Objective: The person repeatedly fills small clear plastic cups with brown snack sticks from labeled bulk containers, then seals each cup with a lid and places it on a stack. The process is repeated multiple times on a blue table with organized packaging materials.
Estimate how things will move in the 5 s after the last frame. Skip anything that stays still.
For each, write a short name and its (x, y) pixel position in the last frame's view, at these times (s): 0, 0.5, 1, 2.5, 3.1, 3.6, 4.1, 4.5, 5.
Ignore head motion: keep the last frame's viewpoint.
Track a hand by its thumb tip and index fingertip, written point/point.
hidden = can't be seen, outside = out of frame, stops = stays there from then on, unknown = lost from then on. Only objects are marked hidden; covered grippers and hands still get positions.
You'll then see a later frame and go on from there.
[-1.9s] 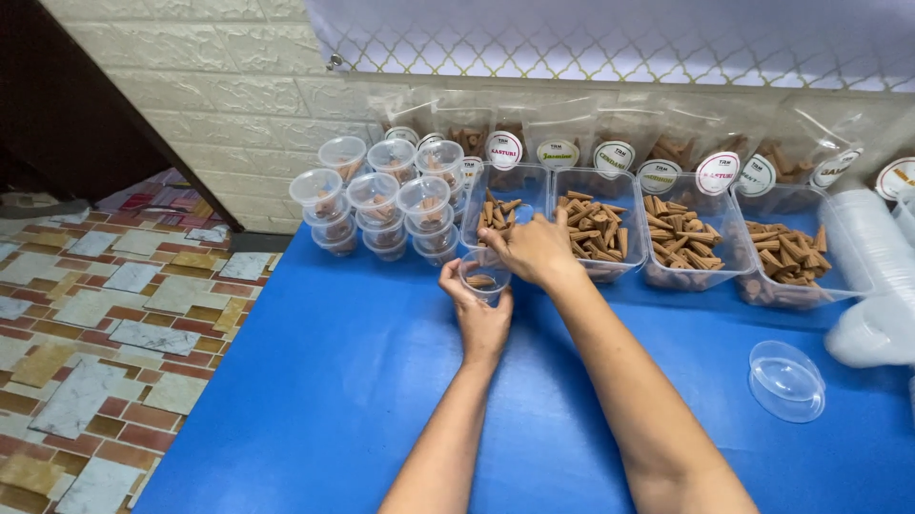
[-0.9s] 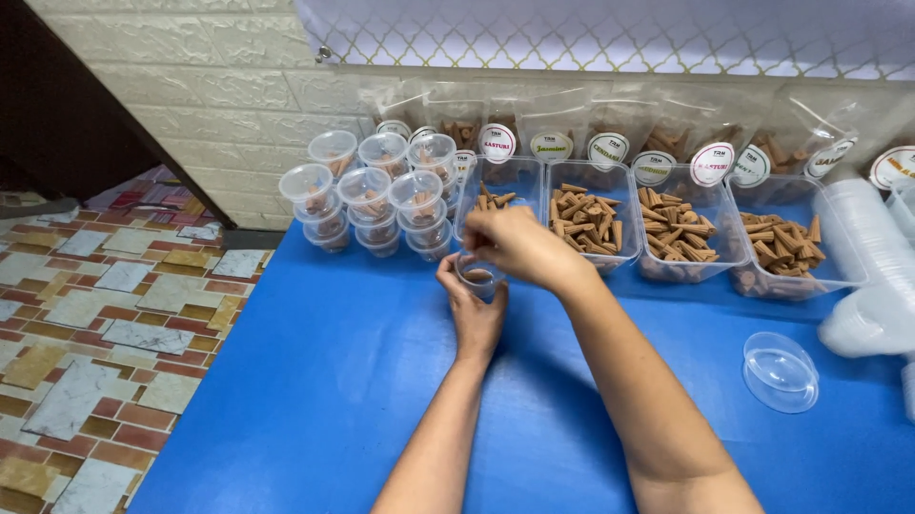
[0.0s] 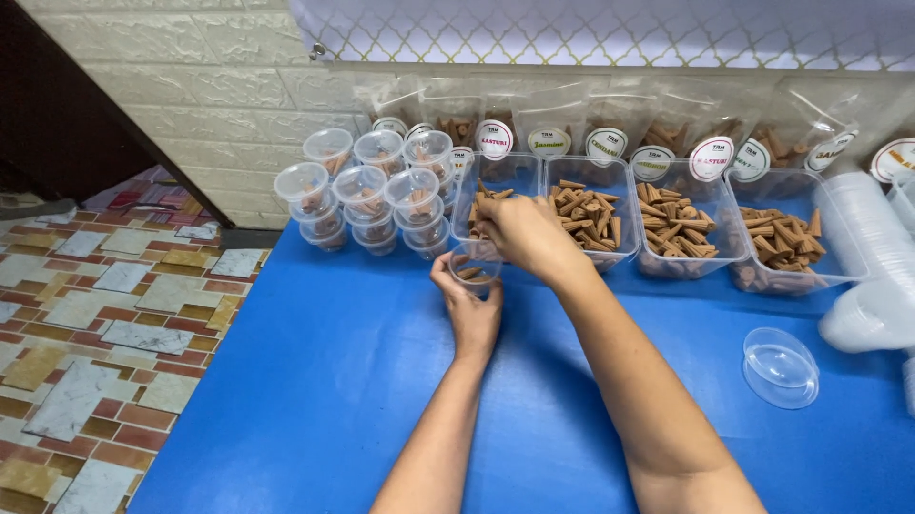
small clear plastic cup: (475, 267) (474, 267) (475, 268) (470, 269) (471, 271) (482, 269) (494, 271) (602, 312) (699, 324)
round clear plastic lid: (782, 371) (782, 371) (782, 371) (782, 371) (782, 371) (782, 371) (782, 371) (777, 357) (772, 341)
brown cone-shaped stick: hidden hidden hidden (467, 262) (473, 267) (478, 272) (491, 275) (597, 301) (693, 312)
left hand: (494, 283)/(450, 256) (500, 282)/(451, 254) (503, 280)/(456, 253) (499, 279)/(457, 254) (500, 279)/(458, 253) (508, 282)/(461, 253) (520, 286)/(472, 255) (630, 339)/(585, 289) (694, 315)/(677, 295)
right hand: (482, 225)/(481, 227) (471, 221)/(483, 238) (464, 226)/(484, 242) (482, 274)/(470, 272) (477, 262)/(469, 266) (491, 212)/(488, 211) (544, 237)/(542, 234) (733, 357)/(757, 322) (737, 347)/(751, 318)

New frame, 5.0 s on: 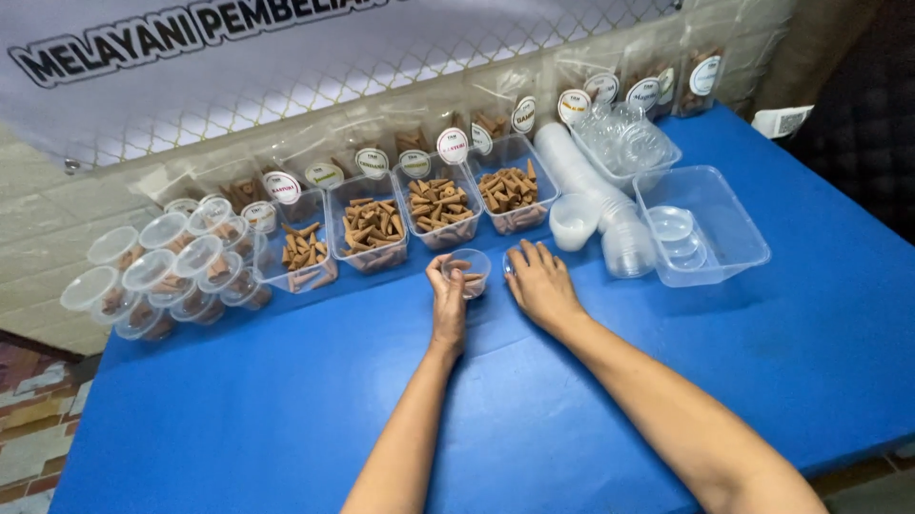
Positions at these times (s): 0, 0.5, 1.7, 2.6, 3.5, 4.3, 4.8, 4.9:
small clear plastic cup: (466, 273) (464, 278) (463, 272) (471, 294) (469, 286) (471, 284) (463, 294) (468, 297)
round clear plastic lid: (515, 264) (509, 262) (462, 264) (470, 288) (467, 281) (469, 279) (461, 290) (466, 292)
left hand: (453, 268)/(450, 257) (437, 271)/(450, 257) (449, 268)/(445, 257) (447, 274)/(464, 270) (441, 270)/(452, 269) (447, 273)/(452, 262) (444, 269)/(457, 272) (451, 271)/(460, 275)
right hand: (508, 278)/(510, 253) (499, 263)/(497, 237) (483, 264)/(482, 254) (480, 271)/(478, 269) (484, 267)/(479, 262) (485, 264)/(484, 266) (473, 280)/(474, 275) (475, 276)/(474, 273)

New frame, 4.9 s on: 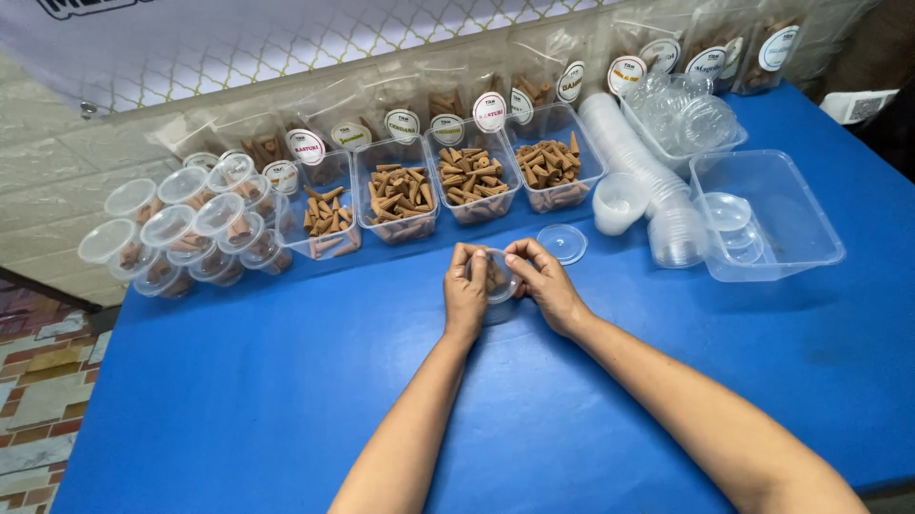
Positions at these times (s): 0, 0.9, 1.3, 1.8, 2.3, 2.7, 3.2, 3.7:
small clear plastic cup: (496, 278) (508, 266) (506, 276) (513, 263) (430, 271) (202, 335) (144, 334) (139, 328)
round clear plastic lid: (496, 274) (508, 262) (506, 272) (513, 258) (429, 266) (197, 329) (140, 328) (136, 323)
left hand: (480, 250)/(489, 255) (485, 249)/(491, 243) (487, 250)/(494, 252) (540, 285)/(502, 235) (452, 286)/(410, 255) (237, 324)/(164, 345) (176, 326)/(100, 339) (173, 321)/(93, 333)
right hand: (506, 257)/(504, 254) (529, 242)/(525, 250) (517, 251)/(517, 255) (530, 240)/(527, 247) (526, 243)/(513, 237) (488, 305)/(480, 299) (480, 324)/(473, 326) (481, 322)/(473, 324)

